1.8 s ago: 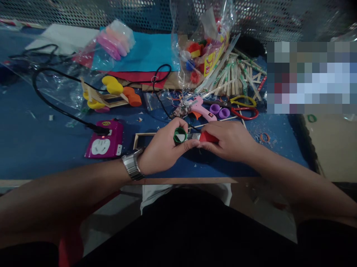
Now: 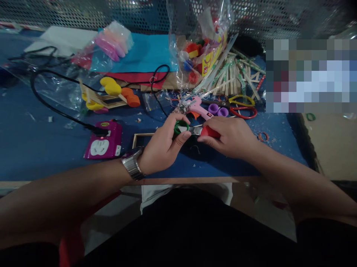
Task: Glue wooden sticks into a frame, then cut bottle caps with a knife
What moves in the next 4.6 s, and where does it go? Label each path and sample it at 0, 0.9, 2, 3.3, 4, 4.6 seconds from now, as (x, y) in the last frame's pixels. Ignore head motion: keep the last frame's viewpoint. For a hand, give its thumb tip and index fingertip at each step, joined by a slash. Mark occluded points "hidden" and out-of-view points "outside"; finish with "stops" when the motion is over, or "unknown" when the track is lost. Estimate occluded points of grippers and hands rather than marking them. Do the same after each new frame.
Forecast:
left hand: (191, 131)/(188, 124) (184, 129)/(186, 120) (195, 136)/(185, 130) (194, 134)/(186, 128) (189, 131)/(186, 123) (197, 136)/(183, 126)

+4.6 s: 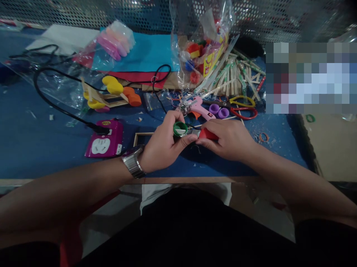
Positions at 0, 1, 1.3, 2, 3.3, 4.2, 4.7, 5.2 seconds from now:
red utility knife: (204, 133) (207, 129) (206, 131) (204, 134) (205, 132) (204, 133) (207, 128) (214, 119)
left hand: (198, 136)/(184, 125) (192, 128)/(181, 117) (188, 127)/(190, 121) (197, 137)/(186, 125) (195, 133)/(185, 116) (196, 133)/(187, 127) (190, 129)/(186, 124) (187, 126)/(188, 129)
right hand: (195, 140)/(203, 135) (197, 138)/(204, 130) (196, 139)/(204, 131) (195, 140)/(202, 135) (196, 138)/(203, 132) (195, 139)/(203, 133) (197, 135)/(205, 129) (206, 123)/(215, 127)

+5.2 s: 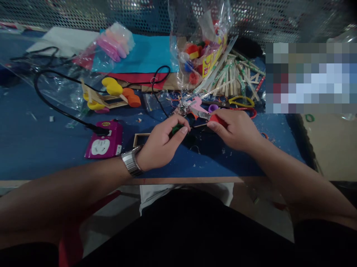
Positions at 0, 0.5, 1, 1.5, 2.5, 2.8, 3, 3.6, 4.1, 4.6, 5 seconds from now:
red utility knife: (214, 119) (213, 118) (214, 118) (213, 119) (213, 119) (213, 120) (214, 120) (211, 128) (211, 128) (210, 127) (217, 118)
green bottle cap: (178, 131) (182, 136) (186, 140) (185, 143) (190, 132) (192, 136) (196, 142) (181, 123) (180, 121) (179, 120) (185, 129)
left hand: (187, 126)/(188, 129) (181, 137)/(189, 136) (190, 148)/(194, 136) (193, 148)/(194, 138) (191, 139)/(190, 126) (193, 144)/(193, 130) (196, 151)/(197, 135) (181, 125)/(187, 118) (180, 123)/(187, 117) (180, 121)/(188, 116) (188, 135)/(190, 124)
right hand: (206, 123)/(215, 127) (206, 123)/(221, 126) (205, 123)/(220, 127) (204, 124)/(218, 127) (205, 126)/(214, 127) (205, 126)/(215, 128) (206, 126)/(215, 128) (205, 137)/(207, 131) (203, 137)/(207, 132) (203, 136)/(208, 132) (209, 124)/(208, 119)

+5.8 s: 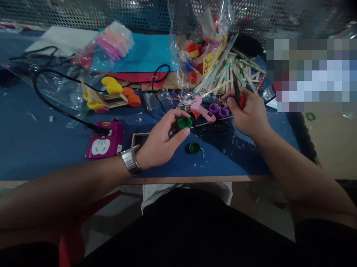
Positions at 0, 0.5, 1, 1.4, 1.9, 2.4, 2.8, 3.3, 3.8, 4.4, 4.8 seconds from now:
red utility knife: (239, 95) (226, 109) (223, 111) (223, 113) (222, 113) (218, 134) (215, 146) (214, 143) (219, 133) (213, 132) (212, 132)
green bottle cap: (185, 123) (190, 134) (190, 137) (189, 137) (189, 137) hidden hidden hidden hidden hidden hidden
purple bottle cap: (214, 109) (214, 109) hidden hidden hidden (200, 129) (195, 136) (192, 136) stops
left hand: (189, 130)/(190, 120) (191, 140)/(194, 131) (190, 140)/(193, 129) (188, 141)/(193, 137) (190, 141)/(193, 137) (199, 144)/(197, 125) (201, 146)/(200, 132) (198, 145)/(196, 130) (191, 140)/(192, 127) (191, 143)/(199, 129) (193, 143)/(199, 130)
right hand: (227, 98)/(222, 100) (217, 110)/(212, 109) (217, 114)/(214, 114) (215, 115)/(213, 115) (217, 115)/(212, 110) (210, 133)/(200, 134) (208, 141)/(198, 147) (206, 140)/(198, 142) (211, 149)/(199, 130) (206, 144)/(199, 129) (204, 142)/(199, 128)

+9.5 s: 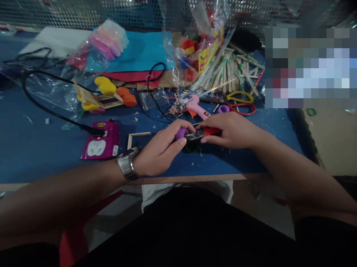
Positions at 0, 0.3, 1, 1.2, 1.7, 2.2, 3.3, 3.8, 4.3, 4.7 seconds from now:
purple bottle cap: (181, 134) (181, 134) (177, 133) (176, 131) (175, 130) (177, 131) (175, 133) (176, 134) (178, 130) (180, 130)
left hand: (187, 138)/(194, 132) (185, 137)/(193, 133) (187, 137)/(181, 137) (186, 134)/(182, 135) (186, 131)/(184, 132) (188, 133)/(187, 134) (188, 132)/(187, 131) (189, 134)/(187, 131) (182, 136)/(186, 127) (186, 136)/(189, 126)

